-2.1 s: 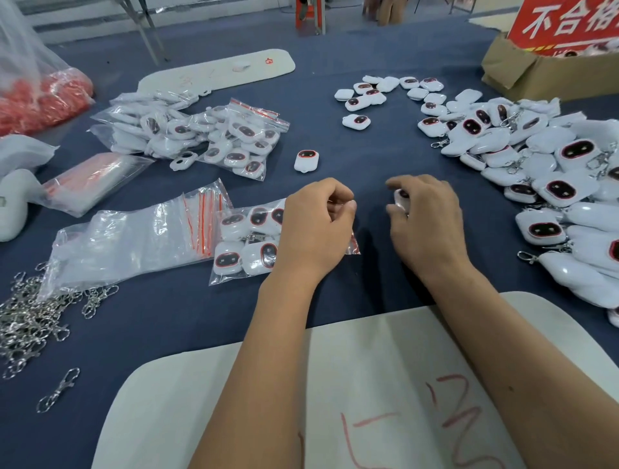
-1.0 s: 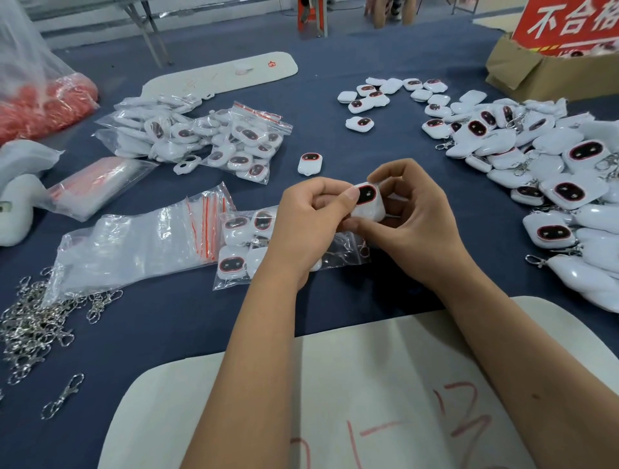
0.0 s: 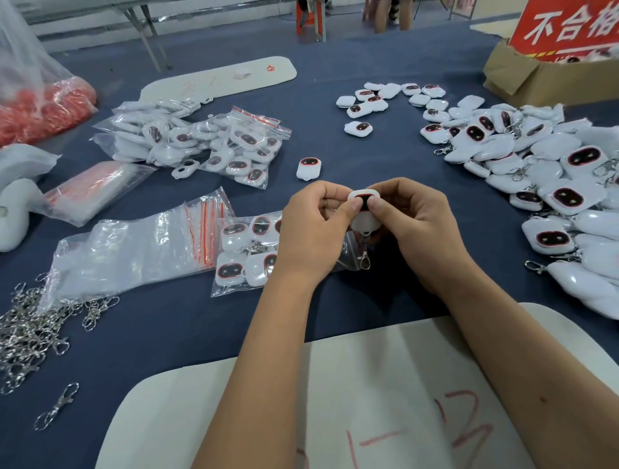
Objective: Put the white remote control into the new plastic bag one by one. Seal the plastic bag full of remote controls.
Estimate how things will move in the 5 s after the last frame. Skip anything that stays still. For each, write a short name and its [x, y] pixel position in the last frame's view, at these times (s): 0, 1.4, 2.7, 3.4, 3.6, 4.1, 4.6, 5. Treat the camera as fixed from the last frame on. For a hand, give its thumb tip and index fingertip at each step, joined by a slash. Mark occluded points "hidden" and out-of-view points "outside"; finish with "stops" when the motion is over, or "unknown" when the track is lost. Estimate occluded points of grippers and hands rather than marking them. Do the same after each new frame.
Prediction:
white remote control keychain: [365, 210] [365, 202] [356, 221] hidden hidden hidden hidden hidden
clear zip bag full of remotes: [263, 250] [263, 250] [247, 251] [243, 251] [310, 240] [306, 210] [360, 271] [363, 276]
left hand: [353, 199]/[350, 197] [350, 190]/[348, 197] [322, 224]/[324, 212] [324, 189]/[321, 181] [313, 188]/[308, 183] [286, 154]/[303, 174] [323, 217]/[321, 220] [321, 217]/[319, 215]
right hand: [370, 200]/[363, 201] [363, 212]/[362, 202] [362, 214]/[352, 212] [320, 239]/[311, 239] [334, 221]/[344, 222] [353, 182]/[341, 196] [365, 189]/[371, 178] [369, 201]/[374, 191]

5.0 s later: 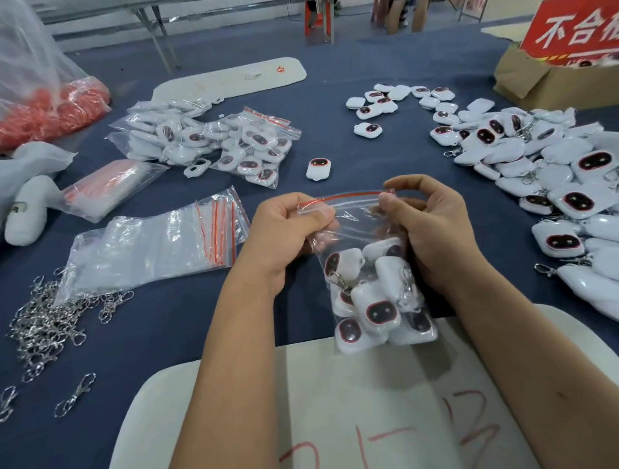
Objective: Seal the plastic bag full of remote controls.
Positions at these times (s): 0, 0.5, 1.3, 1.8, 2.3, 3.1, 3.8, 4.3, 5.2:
clear zip bag full of remotes: [372, 276] [378, 283] [378, 282] [377, 281] [376, 276] [373, 272] [373, 272] [373, 270] [338, 241]
left hand: [331, 217]/[330, 215] [353, 209]/[352, 207] [354, 213]/[352, 218] [350, 214]/[347, 218] [339, 216]/[341, 219] [325, 213]/[328, 215] [323, 215]/[321, 215] [319, 213]/[316, 214] [276, 174]/[279, 176]
right hand: [380, 201]/[385, 191] [361, 211]/[364, 207] [362, 209]/[364, 217] [364, 209]/[362, 214] [370, 204]/[370, 212] [375, 202]/[375, 208] [379, 198]/[379, 205] [383, 197]/[383, 203] [327, 242]/[335, 228]

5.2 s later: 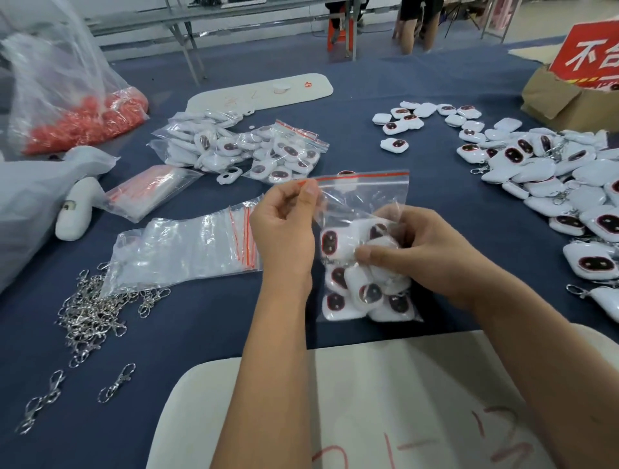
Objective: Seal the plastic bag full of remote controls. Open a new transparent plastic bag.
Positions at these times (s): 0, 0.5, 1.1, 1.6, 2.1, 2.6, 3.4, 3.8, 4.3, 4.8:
clear zip bag full of remotes: [366, 251] [275, 135] [260, 149] stops
stack of empty zip bags: [184, 248] [166, 251] [203, 241] stops
clear zip bag with red seal: hidden hidden [270, 192] [257, 241] [288, 281] [344, 226] [369, 229] [368, 240] [325, 244] [332, 232]
left hand: [309, 184]/[312, 186] [238, 217]/[208, 199] [292, 201]/[266, 212] [321, 193]/[331, 220] [345, 224]/[351, 228] [364, 202]/[361, 223] [365, 229]/[364, 233] [353, 220]/[353, 215] [385, 235]/[379, 224] [382, 230]/[382, 215]
right hand: [357, 252]/[364, 239] [273, 104]/[296, 124] [283, 181]/[288, 228] [329, 174]/[335, 215] [367, 248]/[369, 267] [389, 218]/[387, 228] [396, 228]/[409, 224] [414, 212]/[417, 229] [404, 222]/[407, 234] [511, 222]/[527, 191]

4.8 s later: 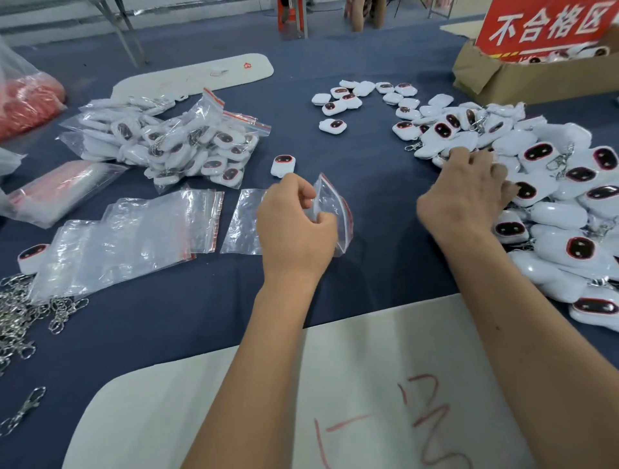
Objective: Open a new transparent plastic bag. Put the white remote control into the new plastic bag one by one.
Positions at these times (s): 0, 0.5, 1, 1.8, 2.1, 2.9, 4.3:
clear zip bag with red seal: [261, 220] [235, 219] [246, 230] [235, 233] stops
white remote control keychain: hidden hidden [371, 184] [314, 210] [311, 212] [320, 211] [314, 203]
left hand: [316, 214]/[314, 199] [274, 223]/[283, 202] [309, 191]/[306, 202] [306, 201]/[317, 202] [312, 201]/[315, 197] [322, 203]/[323, 200] [316, 196]/[315, 191]
right hand: [442, 196]/[454, 165] [435, 187]/[448, 175] [367, 184]/[368, 190] [327, 207]/[320, 195] [322, 217]/[317, 195] [330, 199]/[324, 200] [327, 208]/[321, 189]

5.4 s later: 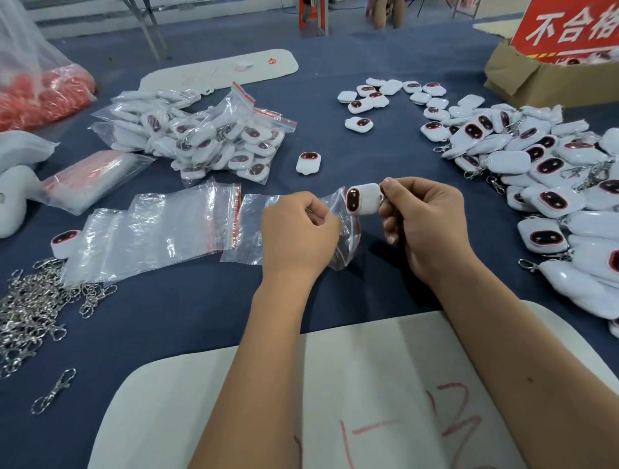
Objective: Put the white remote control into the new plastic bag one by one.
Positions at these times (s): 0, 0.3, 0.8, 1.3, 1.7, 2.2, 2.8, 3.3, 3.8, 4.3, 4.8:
clear zip bag with red seal: [261, 229] [262, 226] [263, 225] [285, 217] [266, 226] stops
white remote control keychain: [363, 199] [357, 208] [336, 209] [313, 210] [294, 211] stops
white remote control keychain: hidden hidden hidden hidden hidden [400, 198] [337, 204] [356, 213] [355, 214] [358, 209] [358, 209]
left hand: [326, 217]/[329, 222] [324, 212]/[332, 216] [330, 192]/[338, 199] [373, 192]/[370, 194] [392, 215]/[368, 197] [340, 190]/[347, 197] [330, 200]/[336, 191] [340, 204]/[350, 206] [341, 199]/[346, 195] [349, 196]/[351, 189] [352, 209]/[352, 192]
right hand: [386, 184]/[378, 196] [374, 192]/[368, 203] [353, 235]/[322, 235] [432, 184]/[439, 160] [420, 185]/[431, 157] [394, 204]/[399, 173] [368, 203]/[359, 198] [372, 195]/[364, 193] [367, 198]/[359, 197] [365, 201]/[360, 193] [366, 203]/[359, 199]

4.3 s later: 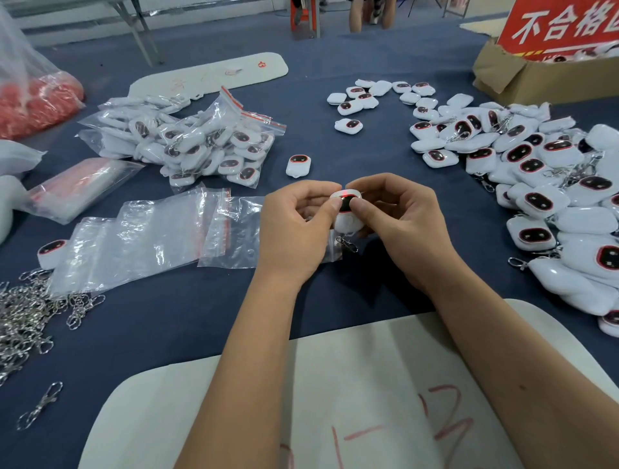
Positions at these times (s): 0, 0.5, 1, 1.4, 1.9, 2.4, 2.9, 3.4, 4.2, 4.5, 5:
clear zip bag with red seal: [251, 232] [251, 232] [251, 232] [251, 232] [251, 232] [255, 231] [251, 233] [247, 235] [277, 232] stops
white remote control keychain: [347, 211] [347, 211] [352, 206] [340, 194] [336, 180] [355, 184] [338, 221] [317, 225] [282, 232] stops
white remote control keychain: [440, 158] [440, 158] [440, 158] [440, 158] [440, 158] [440, 158] [440, 158] [440, 158] [438, 157] [396, 171] [360, 202]
left hand: [338, 199]/[339, 191] [341, 212]/[340, 195] [357, 215]/[350, 208] [343, 207]/[343, 202] [337, 190]/[333, 188] [330, 214]/[320, 213] [318, 210]/[321, 206] [311, 198]/[313, 195] [363, 225]/[366, 224] [363, 222]/[363, 219] [328, 215]/[331, 206]
right hand: [353, 203]/[349, 195] [355, 205]/[347, 202] [357, 202]/[352, 200] [355, 194]/[343, 198] [350, 196]/[337, 199] [372, 189]/[363, 191] [348, 214]/[339, 210] [345, 221]/[323, 208] [415, 191]/[421, 160] [395, 185]/[398, 155] [381, 210]/[377, 214]

